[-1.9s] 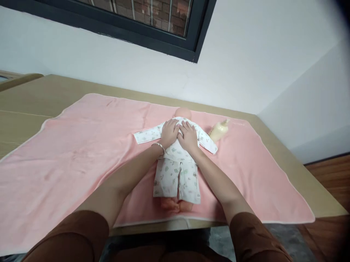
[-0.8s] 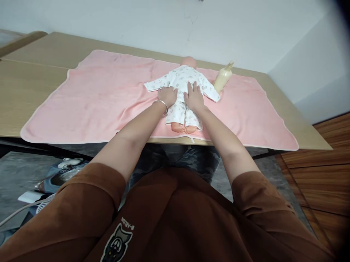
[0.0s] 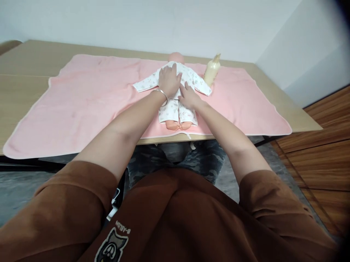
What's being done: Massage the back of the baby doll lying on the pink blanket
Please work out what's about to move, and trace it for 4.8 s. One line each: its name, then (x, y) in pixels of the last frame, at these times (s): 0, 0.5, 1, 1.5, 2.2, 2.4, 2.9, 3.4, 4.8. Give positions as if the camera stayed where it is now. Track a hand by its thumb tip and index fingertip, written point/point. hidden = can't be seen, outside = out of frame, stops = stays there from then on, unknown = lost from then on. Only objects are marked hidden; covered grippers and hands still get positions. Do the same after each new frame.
baby doll in white patterned pajamas: (177, 91) (175, 93) (173, 95) stops
left hand: (183, 70)/(175, 65) (183, 68)/(184, 65) (190, 58)/(198, 59) (198, 50)/(211, 54) (175, 14)/(196, 18) (184, 29)/(202, 35) outside/(182, 0) unknown
right hand: (179, 98)/(179, 84) (177, 103)/(178, 89) (205, 77)/(204, 64) (214, 59)/(210, 53) (174, 37)/outside (182, 32)/outside (145, 101)/(142, 51) (160, 79)/(169, 16) (171, 72)/(171, 67)

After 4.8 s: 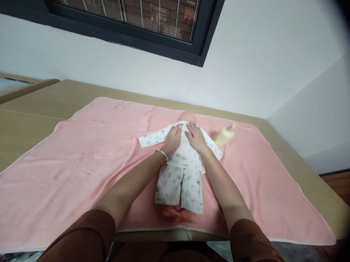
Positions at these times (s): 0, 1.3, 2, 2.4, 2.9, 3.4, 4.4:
left hand: (180, 126)/(185, 125) (185, 129)/(186, 125) (185, 131)/(186, 130) stops
right hand: (185, 132)/(185, 125) (191, 131)/(191, 126) (189, 133)/(190, 129) (189, 132)/(191, 126) stops

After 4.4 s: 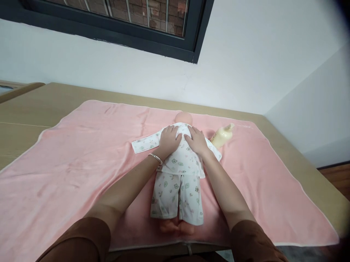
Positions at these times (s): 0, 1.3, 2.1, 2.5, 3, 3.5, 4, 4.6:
left hand: (179, 134)/(179, 128) (180, 134)/(179, 128) (180, 134)/(176, 127) (179, 135)/(179, 133) (179, 135)/(180, 132) (177, 135)/(179, 132) (177, 132)/(178, 128) (172, 131)/(175, 126)
right hand: (186, 134)/(188, 126) (186, 134)/(188, 128) (186, 135)/(190, 128) (185, 137)/(187, 130) (183, 140)/(187, 131) (185, 138)/(186, 132) (189, 133)/(193, 123) (181, 138)/(181, 129)

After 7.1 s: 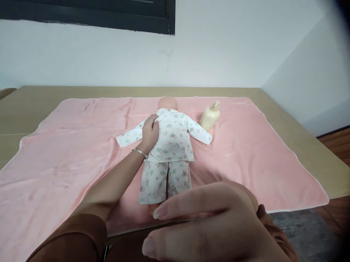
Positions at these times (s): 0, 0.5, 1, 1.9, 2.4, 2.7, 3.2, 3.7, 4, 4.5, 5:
left hand: (157, 122)/(159, 116) (164, 123)/(161, 109) (195, 113)/(192, 101) (185, 115)/(199, 121) (65, 100)/(123, 89) unknown

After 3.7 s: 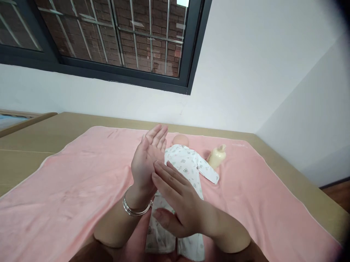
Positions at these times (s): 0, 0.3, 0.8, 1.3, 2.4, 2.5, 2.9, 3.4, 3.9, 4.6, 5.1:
left hand: (145, 135)/(161, 125) (144, 137)/(162, 130) (170, 135)/(174, 136) (172, 145)/(175, 146) (175, 152)/(179, 149) (175, 151)/(178, 148) (173, 150)/(178, 149) (174, 150)/(177, 149) (174, 151)/(178, 149) (173, 150)/(175, 146) (177, 155)/(177, 149)
right hand: (156, 214)/(151, 176) (169, 212)/(151, 196) (169, 169)/(167, 163) (173, 162)/(170, 163) (179, 161)/(184, 152) (176, 167)/(179, 155) (173, 170)/(173, 157) (175, 180)/(172, 165) (179, 159)/(182, 149) (179, 157)/(180, 149) (181, 155)/(187, 149)

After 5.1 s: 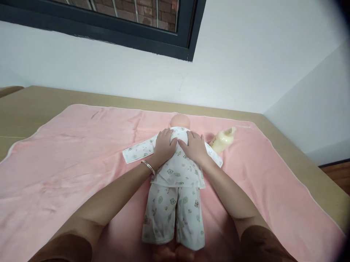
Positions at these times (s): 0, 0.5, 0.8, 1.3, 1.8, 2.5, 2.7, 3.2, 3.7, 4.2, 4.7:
left hand: (175, 139)/(175, 132) (179, 140)/(179, 137) (178, 140)/(179, 133) (176, 138)/(175, 132) (177, 139)/(177, 136) (175, 139)/(174, 132) (176, 139)/(174, 132) (177, 140)/(180, 134) (176, 140)/(180, 133) (176, 140)/(178, 132) (176, 141)/(180, 138)
right hand: (180, 139)/(186, 132) (183, 143)/(182, 138) (183, 141)/(184, 131) (182, 142)/(185, 131) (183, 142)/(184, 135) (183, 142)/(188, 132) (183, 142)/(188, 132) (183, 142)/(184, 132) (183, 141)/(185, 130) (183, 142)/(187, 131) (184, 145)/(185, 134)

